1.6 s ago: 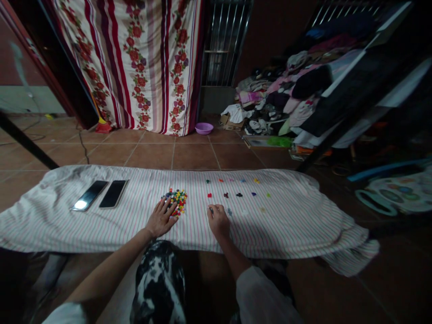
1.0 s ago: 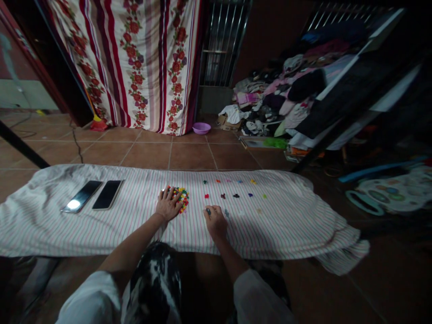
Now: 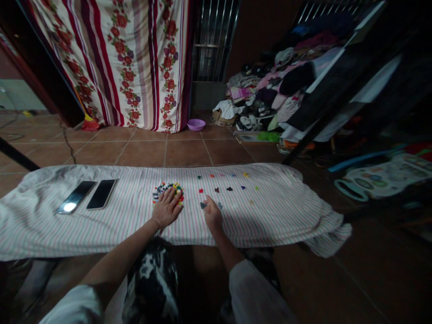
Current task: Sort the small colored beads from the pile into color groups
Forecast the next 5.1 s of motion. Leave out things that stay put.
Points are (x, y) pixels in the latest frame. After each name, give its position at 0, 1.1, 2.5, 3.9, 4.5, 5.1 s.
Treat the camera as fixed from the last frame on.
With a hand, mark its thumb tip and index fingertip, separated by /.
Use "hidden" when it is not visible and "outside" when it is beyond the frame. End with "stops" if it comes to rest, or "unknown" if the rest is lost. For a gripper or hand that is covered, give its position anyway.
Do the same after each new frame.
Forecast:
dark gray bead: hidden hidden (164, 203) (207, 204) hidden hidden
left hand: (180, 206)/(181, 194) (157, 210)/(161, 199) (158, 212)/(162, 199) (157, 212)/(161, 202) (153, 210)/(156, 200) (152, 209)/(157, 206)
right hand: (209, 208)/(206, 197) (203, 204)/(200, 200) (165, 208)/(165, 208) (209, 210)/(207, 202) (209, 212)/(206, 205) (169, 214)/(163, 211)

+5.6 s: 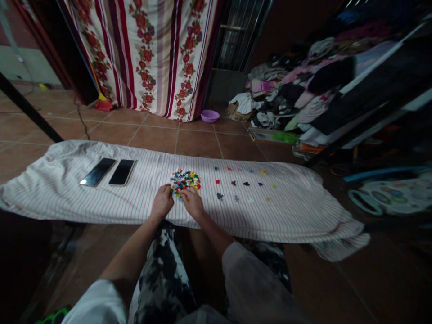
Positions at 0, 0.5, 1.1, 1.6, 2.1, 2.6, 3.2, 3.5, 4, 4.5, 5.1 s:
dark gray bead: hidden hidden (179, 188) (203, 193) (219, 198) (221, 198) (221, 199) (221, 200) hidden hidden hidden
right hand: (182, 195)/(179, 193) (179, 192)/(176, 194) (180, 191)/(177, 191) (205, 197)/(202, 194) (223, 205)/(220, 200) (223, 204)/(221, 200) (225, 205)/(222, 199) (225, 204)/(221, 200) (210, 206)/(205, 206) (196, 196)/(192, 194) (188, 185)/(183, 183)

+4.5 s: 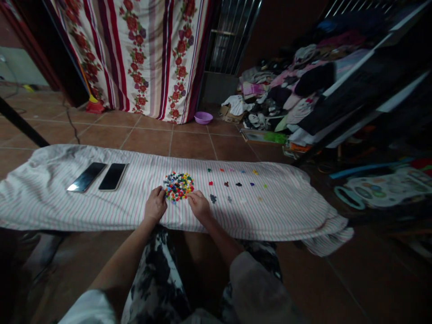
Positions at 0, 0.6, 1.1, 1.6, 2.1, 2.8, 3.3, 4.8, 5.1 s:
light gray bead: hidden hidden hidden (172, 182) (179, 185) (230, 194) (229, 198) hidden hidden
right hand: (190, 198)/(185, 196) (181, 187)/(176, 185) (177, 183)/(173, 184) (173, 184)/(172, 184) (180, 186)/(179, 185) (232, 197)/(229, 194) (233, 200)/(230, 197) (218, 190)/(213, 188) (190, 186)/(185, 185)

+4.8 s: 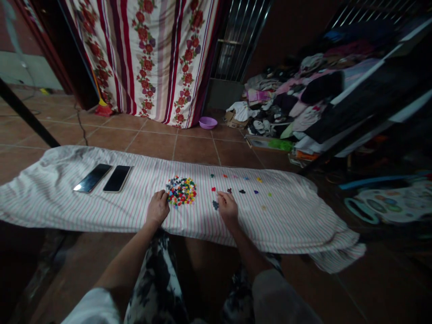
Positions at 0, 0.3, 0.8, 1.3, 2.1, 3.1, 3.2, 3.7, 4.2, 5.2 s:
light gray bead: hidden hidden hidden hidden (170, 187) (193, 193) (199, 196) (233, 205) (231, 206) hidden
right hand: (220, 197)/(216, 194) (192, 191)/(188, 190) (176, 190)/(172, 190) (172, 188)/(171, 188) (172, 188)/(170, 188) (194, 199)/(191, 195) (202, 201)/(197, 197) (236, 212)/(233, 204) (230, 209)/(230, 202) (233, 206)/(231, 202)

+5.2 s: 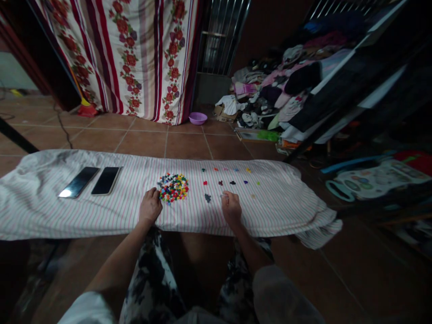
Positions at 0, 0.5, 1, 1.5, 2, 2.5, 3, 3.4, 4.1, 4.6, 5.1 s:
light gray bead: hidden hidden hidden hidden hidden hidden (161, 180) (170, 182) (189, 190) (223, 201) (224, 200)
right hand: (225, 197)/(223, 193) (197, 194)/(191, 192) (179, 191)/(175, 191) (168, 183)/(164, 183) (162, 182)/(160, 184) (162, 183)/(160, 184) (163, 181)/(162, 182) (170, 183)/(168, 183) (189, 193)/(186, 192) (226, 205)/(222, 201) (225, 205)/(224, 198)

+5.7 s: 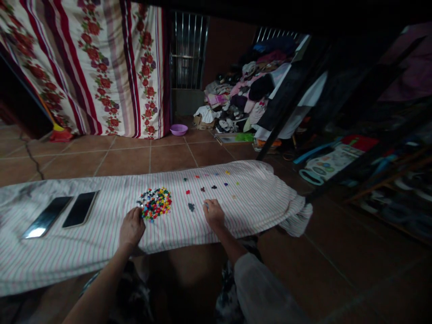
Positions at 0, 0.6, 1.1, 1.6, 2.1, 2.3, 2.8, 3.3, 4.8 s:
light gray bead: hidden hidden hidden hidden hidden hidden hidden (138, 200) (207, 198)
right hand: (206, 205)/(204, 204) (207, 203)/(207, 199) (208, 203)/(205, 202) (213, 205)/(208, 200) (212, 207)/(207, 201) (213, 206)/(208, 200) (164, 198)/(161, 198) (138, 202)/(138, 204) (211, 200)/(204, 197)

